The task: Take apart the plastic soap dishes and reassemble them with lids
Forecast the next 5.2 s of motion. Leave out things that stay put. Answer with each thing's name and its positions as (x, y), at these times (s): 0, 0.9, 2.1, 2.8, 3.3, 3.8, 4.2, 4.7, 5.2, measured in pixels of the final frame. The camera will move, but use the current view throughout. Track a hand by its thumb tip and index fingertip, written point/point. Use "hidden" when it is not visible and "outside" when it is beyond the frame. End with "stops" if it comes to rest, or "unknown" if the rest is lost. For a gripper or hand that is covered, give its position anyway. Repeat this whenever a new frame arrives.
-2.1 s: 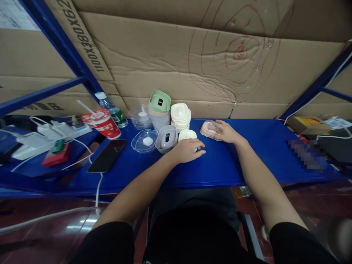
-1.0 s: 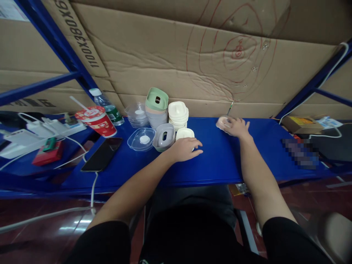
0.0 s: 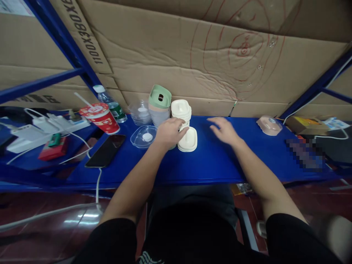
cream soap dish base: (188, 139) (213, 135) (216, 144) hidden hidden hidden hidden hidden hidden
grey slotted soap dish tray: (167, 135) (167, 136) (207, 130) (212, 139) (210, 139) (210, 139) (211, 139) (210, 138) (212, 138)
clear plastic lid: (144, 136) (144, 136) (144, 136) (144, 136) (147, 140) (147, 140) (148, 138) (149, 127) (199, 128)
left hand: (186, 128)/(184, 125) (171, 127)/(163, 130) (193, 123)/(195, 126) (187, 129)/(185, 127) (158, 132)/(153, 133) (160, 137)/(156, 135) (157, 129)/(154, 132) (152, 120)/(151, 123) (200, 132)/(197, 136)
right hand: (213, 127)/(208, 120) (208, 139)/(211, 139) (209, 129)/(210, 121) (215, 134)/(215, 135) (212, 134)/(210, 132) (212, 134)/(211, 132) (211, 134)/(211, 132) (210, 131)/(210, 126) (195, 145)/(205, 113)

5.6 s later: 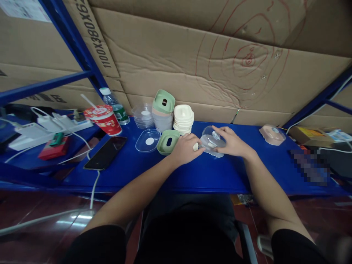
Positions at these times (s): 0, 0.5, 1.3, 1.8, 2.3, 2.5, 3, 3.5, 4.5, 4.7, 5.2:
grey slotted soap dish tray: (214, 149) (214, 143) (212, 141) (211, 137) (211, 134) (218, 132) (255, 132) stops
clear plastic lid: (212, 139) (212, 139) (211, 138) (210, 135) (210, 132) (218, 129) (255, 130) stops
cream soap dish base: (195, 147) (195, 147) (195, 147) (195, 147) (195, 147) (195, 147) (195, 147) (196, 145) (204, 143) (204, 144) (204, 152)
green slotted soap dish tray: (169, 142) (169, 142) (169, 142) (169, 142) (169, 142) (169, 142) (169, 142) (169, 142) (174, 139) (182, 138) (202, 133)
left hand: (202, 148)/(200, 145) (204, 154)/(202, 143) (204, 158)/(202, 147) (205, 160)/(202, 149) (205, 162)/(202, 149) (204, 162)/(202, 149) (204, 162)/(202, 149) (202, 159)/(209, 154) (181, 145)/(178, 146) (186, 141)/(181, 142) (208, 146)/(208, 143)
right hand: (214, 149)/(211, 126) (213, 148)/(207, 131) (211, 148)/(207, 133) (208, 144)/(208, 128) (208, 143)/(210, 127) (216, 139)/(219, 125) (233, 129)/(235, 124) (227, 133)/(230, 126) (210, 151)/(214, 145) (209, 153)/(211, 144) (203, 151)/(207, 120)

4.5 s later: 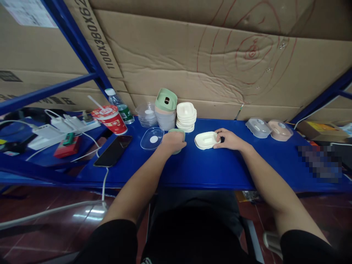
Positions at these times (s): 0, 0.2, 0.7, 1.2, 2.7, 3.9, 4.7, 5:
cream soap dish base: (207, 140) (207, 141) (206, 149) hidden hidden hidden hidden hidden
green slotted soap dish tray: (177, 137) (185, 135) (204, 130) (202, 142) stops
clear plastic lid: (152, 138) (152, 138) (152, 138) (152, 138) (152, 138) (188, 123) (201, 136) (202, 136)
left hand: (184, 143)/(181, 143) (188, 139)/(184, 140) (210, 143)/(210, 140) (194, 153)/(193, 139) (193, 147)/(192, 140) (194, 130)/(191, 132) (195, 148)/(190, 132) (196, 147)/(191, 137)
right hand: (213, 148)/(218, 142) (212, 150)/(214, 141) (206, 148)/(210, 117) (206, 157)/(204, 132) (203, 152)/(203, 131) (206, 151)/(207, 119) (207, 145)/(202, 129) (206, 146)/(202, 128)

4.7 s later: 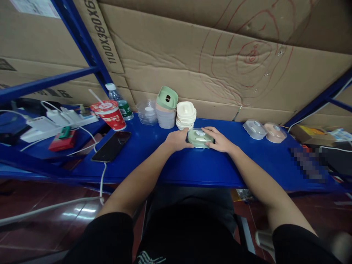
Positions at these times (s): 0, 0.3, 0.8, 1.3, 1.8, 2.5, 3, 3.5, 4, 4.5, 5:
green slotted soap dish tray: (200, 139) (201, 139) (210, 137) (234, 127) (237, 127) (239, 126) (237, 125) (242, 128) stops
clear plastic lid: (200, 136) (201, 136) (211, 135) (235, 124) (237, 124) (239, 124) (237, 123) (242, 126) stops
cream soap dish base: (185, 110) (185, 110) (185, 110) (185, 110) (185, 110) (186, 111) (198, 113) (209, 143) (205, 149) stops
small stack of cream soap dish bases: hidden hidden hidden hidden hidden hidden (188, 114) (209, 127) (203, 125) stops
left hand: (194, 147)/(189, 131) (195, 147)/(190, 137) (196, 145)/(191, 139) (196, 148)/(192, 138) (195, 138)/(193, 130) (186, 122)/(185, 116) (193, 126)/(193, 123) (200, 142)/(196, 142) (198, 145)/(194, 139) (190, 129)/(189, 123) (167, 112)/(165, 106)
right hand: (205, 145)/(201, 129) (205, 146)/(202, 128) (215, 146)/(212, 128) (234, 132)/(234, 124) (239, 130)/(240, 123) (239, 128)/(243, 124) (231, 124)/(235, 118) (213, 134)/(212, 128) (212, 132)/(209, 129) (208, 138)/(206, 128) (210, 137)/(207, 129)

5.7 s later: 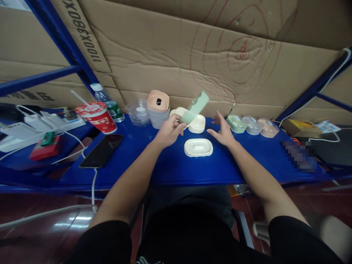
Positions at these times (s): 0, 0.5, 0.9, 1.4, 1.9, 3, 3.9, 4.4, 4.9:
green slotted soap dish tray: (195, 109) (203, 133) (200, 144) (196, 143) (194, 142) stops
clear plastic lid: hidden hidden hidden hidden hidden (139, 108) (140, 111) (137, 112) (170, 123)
left hand: (186, 124)/(181, 124) (188, 125)/(189, 136) (189, 142)/(187, 144) (189, 139)/(186, 140) (186, 136)/(183, 137) (183, 136)/(179, 138) (145, 107)/(145, 107) (142, 114)/(139, 113) unknown
right hand: (207, 131)/(216, 110) (207, 146)/(207, 122) (206, 157)/(203, 135) (202, 157)/(197, 131) (197, 154)/(195, 129) (193, 153)/(193, 129) (196, 151)/(194, 131) unknown

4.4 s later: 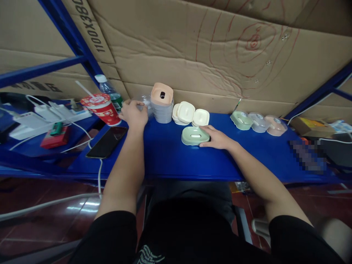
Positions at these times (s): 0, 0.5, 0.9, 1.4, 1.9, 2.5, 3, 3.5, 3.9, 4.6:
green slotted soap dish tray: (195, 136) (195, 137) (195, 137) (195, 136) (197, 137) (217, 134) (225, 123) (223, 118) (225, 118) (227, 119)
clear plastic lid: (141, 105) (172, 116) (201, 127) (196, 132) (197, 133) (217, 131) (225, 120) (223, 116) (225, 115) (227, 117)
cream soap dish base: (186, 111) (186, 111) (186, 111) (186, 111) (186, 111) (186, 111) (186, 111) (186, 111) (186, 111) (194, 113)

